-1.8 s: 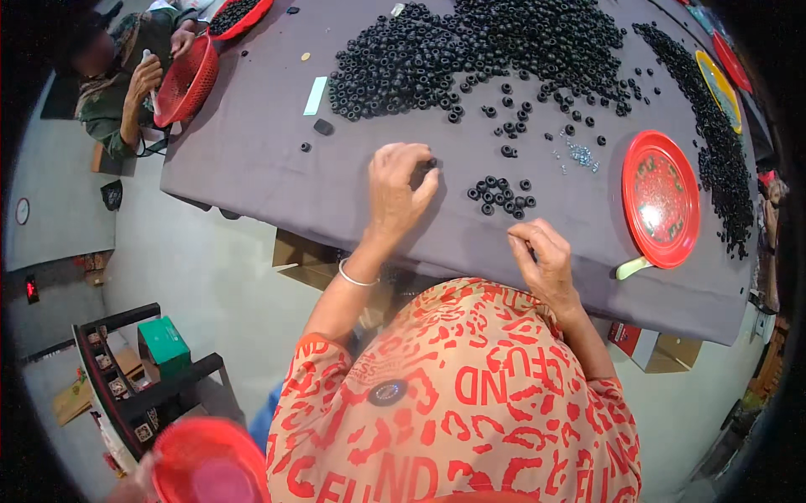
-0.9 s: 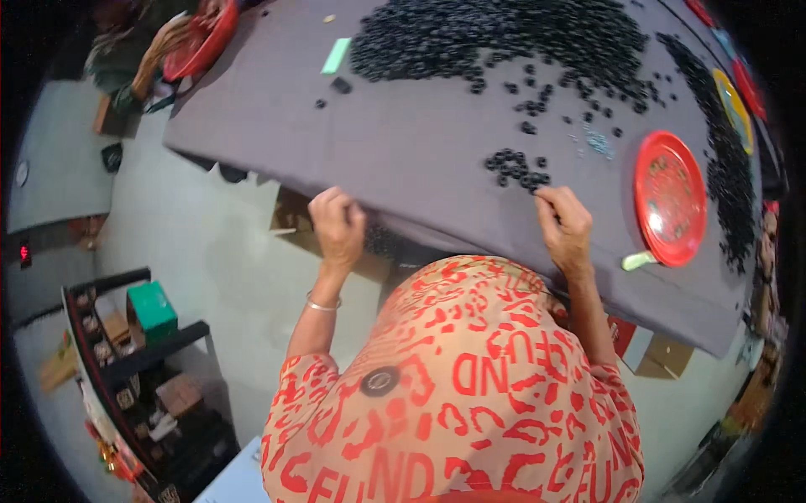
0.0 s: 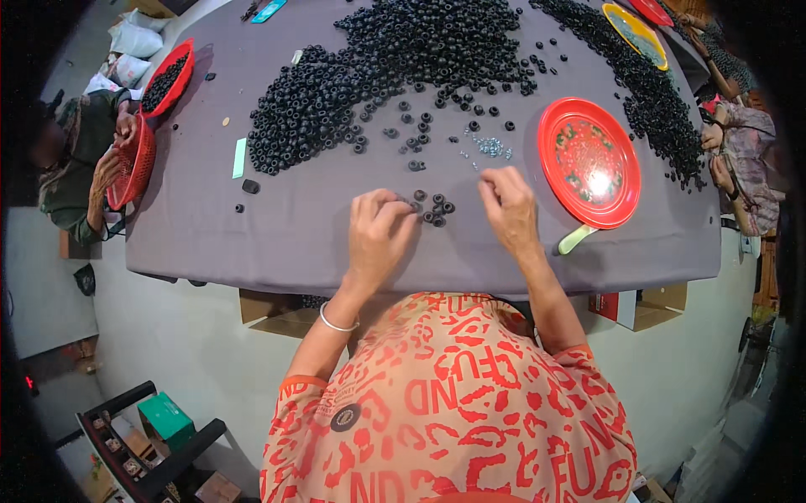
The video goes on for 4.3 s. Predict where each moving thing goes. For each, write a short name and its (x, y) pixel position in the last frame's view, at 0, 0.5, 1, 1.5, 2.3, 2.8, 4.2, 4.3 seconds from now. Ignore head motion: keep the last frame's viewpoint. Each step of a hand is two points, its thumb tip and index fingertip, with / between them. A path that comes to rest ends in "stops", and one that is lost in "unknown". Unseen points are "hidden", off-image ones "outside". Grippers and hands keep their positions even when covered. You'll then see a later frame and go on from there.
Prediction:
black cord-lock bead: hidden hidden (403, 177) (422, 231) (439, 317) (410, 270) (424, 244) (425, 245)
small black plunger: hidden hidden (413, 170) (413, 170) (413, 170) (413, 170) (452, 225) (454, 227)
left hand: (409, 218)/(406, 211) (402, 173)/(397, 162) (399, 182)/(399, 172) (409, 237)/(416, 216) (431, 318)/(443, 311) (401, 275)/(411, 269) (410, 248)/(421, 243) (412, 249)/(423, 243)
right hand: (480, 186)/(481, 178) (479, 177)/(481, 169) (482, 175)/(482, 168) (445, 239)/(446, 229) (441, 323)/(442, 308) (433, 175)/(430, 167) (453, 233)/(450, 209) (455, 236)/(452, 211)

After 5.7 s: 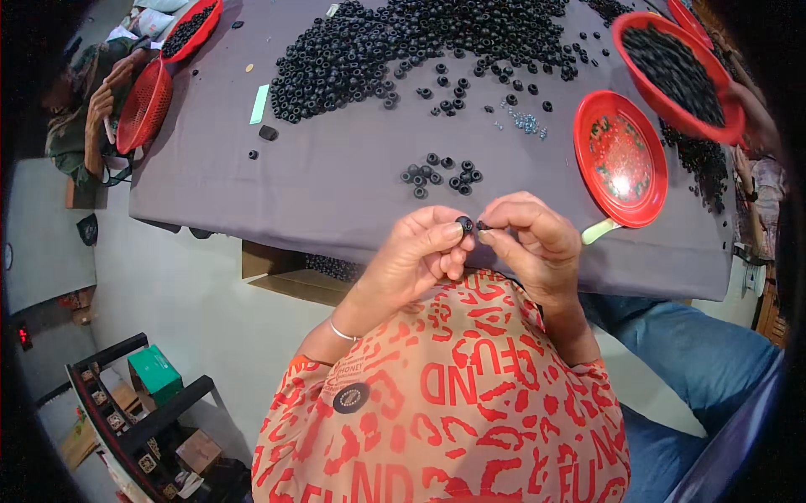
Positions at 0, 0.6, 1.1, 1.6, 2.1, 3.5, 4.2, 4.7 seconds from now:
black cord-lock bead: (463, 225) (461, 226) (455, 233) (452, 275) (446, 294) (353, 158) stops
black cord-lock bead: hidden hidden hidden hidden hidden (433, 156) (437, 176) (446, 203)
small black plunger: (481, 225) (473, 230) (463, 237) hidden hidden hidden hidden hidden
tiny metal spring: hidden hidden hidden hidden hidden hidden (484, 171) (472, 206)
left hand: (449, 224)/(463, 222) (447, 225)/(460, 223) (446, 232)/(455, 231) (447, 277)/(448, 275) (436, 291)/(446, 295) (427, 165)/(425, 147) (425, 179)/(435, 166) (437, 201)/(448, 192)
right hand: (491, 238)/(495, 222) (484, 237)/(488, 228) (477, 241)/(478, 235) (463, 280)/(459, 250) (449, 305)/(449, 288) (500, 153)/(502, 143) (489, 177)/(492, 166) (478, 215)/(479, 200)

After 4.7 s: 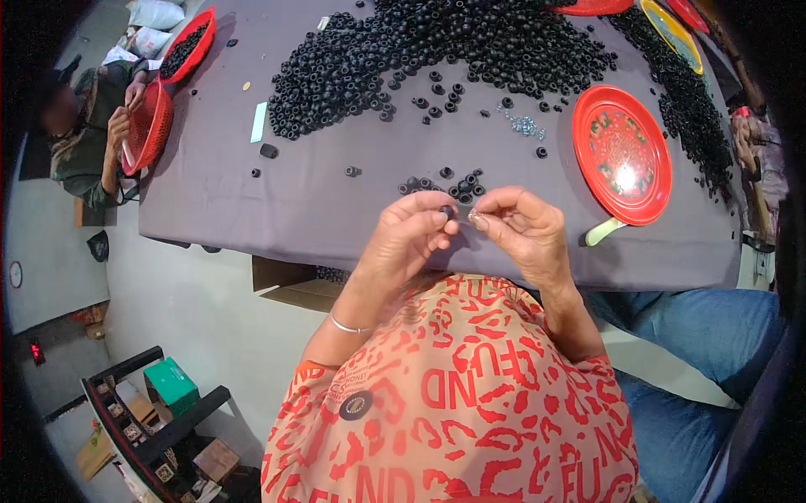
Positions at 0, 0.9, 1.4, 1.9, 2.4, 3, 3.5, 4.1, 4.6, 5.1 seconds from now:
black cord-lock bead: (446, 213) (454, 229) (445, 233) (448, 228) (451, 238) (451, 288) (426, 240) (452, 220) (468, 230) (467, 230)
small black plunger: (477, 172) (477, 172) (477, 172) (477, 172) (477, 172) (477, 172) (477, 172) (489, 195) (496, 223) (486, 241)
tiny metal spring: (471, 215) (468, 233) (463, 239) (457, 236) hidden hidden hidden hidden hidden hidden
left hand: (436, 211)/(447, 201) (440, 224)/(450, 219) (430, 234)/(442, 221) (434, 223)/(442, 220) (440, 234)/(446, 227) (443, 287)/(454, 286) (418, 235)/(430, 236) (441, 216)/(454, 218) (454, 224)/(472, 225) (452, 225)/(468, 229)
right hand: (478, 223)/(478, 209) (474, 237)/(483, 230) (471, 244)/(479, 237) (468, 242)/(473, 237) (462, 246)/(467, 239) (450, 300)/(456, 285) (496, 182)/(496, 173) (492, 203)/(490, 192) (493, 239)/(496, 218) (492, 253)/(494, 238)

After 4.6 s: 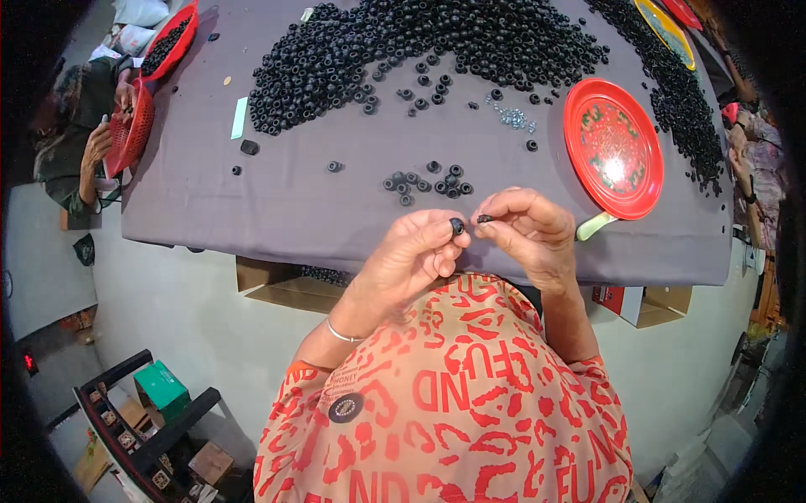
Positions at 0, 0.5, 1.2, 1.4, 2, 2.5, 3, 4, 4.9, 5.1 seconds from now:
black cord-lock bead: (456, 226) (453, 227) (451, 237) (448, 240) (444, 244) (439, 241) (435, 251) (436, 287) (344, 160) (346, 155)
small black plunger: (485, 219) (476, 239) (462, 241) (458, 246) (456, 246) (457, 245) (448, 253) hidden hidden hidden
left hand: (441, 221)/(460, 221) (439, 222)/(457, 226) (440, 230)/(456, 229) (438, 233)/(457, 234) (434, 237)/(450, 240) (432, 235)/(447, 238) (429, 246)/(444, 245) (432, 280)/(442, 290) (344, 169)/(335, 166) (344, 168)/(334, 162)
right hand: (482, 235)/(485, 214) (481, 250)/(484, 235) (468, 250)/(475, 239) (465, 252)/(472, 246) (467, 254)/(467, 247) (469, 255)/(470, 247) (459, 261)/(461, 255) (443, 299)/(443, 281) (507, 160)/(513, 149) (489, 159)/(492, 144)

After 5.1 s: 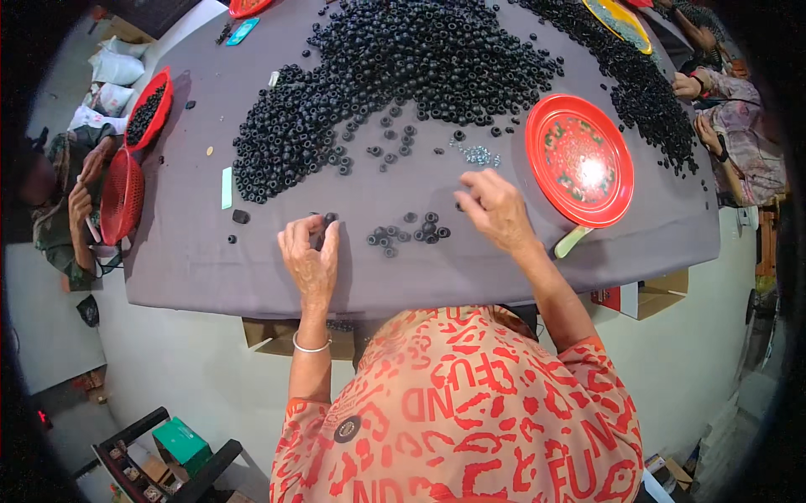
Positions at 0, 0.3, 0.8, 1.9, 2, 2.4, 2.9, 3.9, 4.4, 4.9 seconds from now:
black cord-lock bead: hidden hidden hidden (396, 235) (400, 238) (421, 245) (429, 264) (417, 295) (421, 276) (430, 273)
small black plunger: (438, 151) (438, 151) (438, 151) (438, 151) (438, 151) (438, 151) (438, 151) (438, 151) (470, 225) (452, 267)
left hand: (330, 227)/(320, 223) (344, 228)/(333, 222) (400, 216)/(394, 205) (386, 236)/(390, 223) (389, 239)/(395, 226) (405, 247)/(416, 231) (420, 266)/(426, 251) (409, 296)/(420, 293) (414, 275)/(423, 267) (418, 269)/(433, 264)
right hand: (462, 198)/(462, 183) (458, 153)/(454, 139) (451, 162)/(448, 150) (462, 178)/(462, 173) (463, 179)/(462, 175) (446, 243)/(448, 236) (441, 271)/(444, 262) (495, 203)/(494, 195) (475, 230)/(477, 222) (458, 275)/(454, 259)

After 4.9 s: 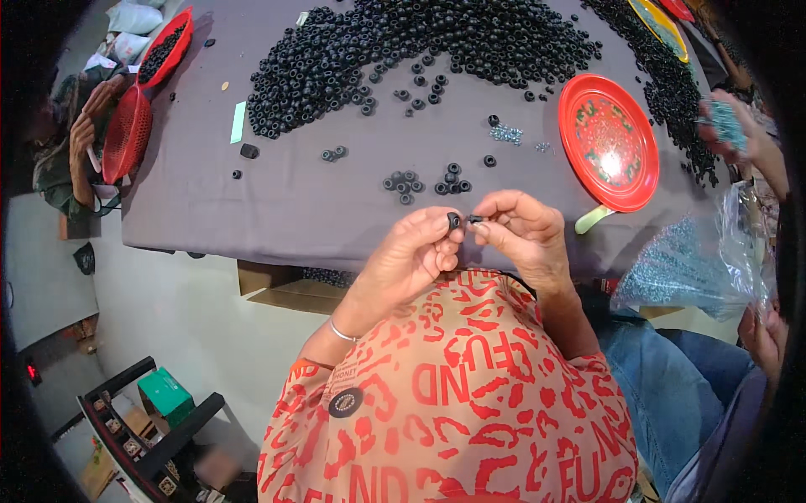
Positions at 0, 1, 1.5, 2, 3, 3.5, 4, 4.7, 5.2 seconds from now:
black cord-lock bead: (453, 220) (457, 249) (452, 279) (458, 303) (316, 171) (297, 160) stops
small black plunger: (475, 219) (467, 252) hidden hidden hidden hidden hidden hidden hidden
left hand: (437, 218)/(454, 215) (446, 244)/(456, 244) (443, 279)/(456, 280) (454, 303)/(456, 304) (320, 175)/(309, 173) (391, 179)/(383, 170) (449, 181)/(444, 167) (444, 165)/(443, 154) (484, 164)/(487, 157)
right hand: (478, 231)/(476, 213) (468, 259)/(473, 245) (459, 296)/(459, 277) (460, 318)/(468, 298) (510, 138)/(508, 128) (497, 146)/(495, 138) (459, 162)/(454, 155) (514, 175)/(518, 166) (514, 183)/(520, 177)

